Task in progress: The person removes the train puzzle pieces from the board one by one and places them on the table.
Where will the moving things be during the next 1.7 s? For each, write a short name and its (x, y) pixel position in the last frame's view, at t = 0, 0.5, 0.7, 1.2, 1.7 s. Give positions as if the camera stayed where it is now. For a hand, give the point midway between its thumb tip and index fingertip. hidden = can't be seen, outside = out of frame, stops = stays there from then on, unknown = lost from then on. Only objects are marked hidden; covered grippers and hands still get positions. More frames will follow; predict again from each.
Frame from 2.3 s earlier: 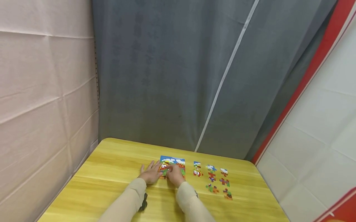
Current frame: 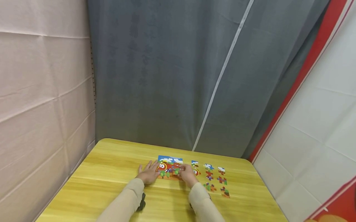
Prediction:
green and orange puzzle piece: (177, 173) (181, 173) (183, 174) (188, 176) (192, 180)
right hand: (178, 171) (183, 172) (185, 173) (190, 176) (195, 180)

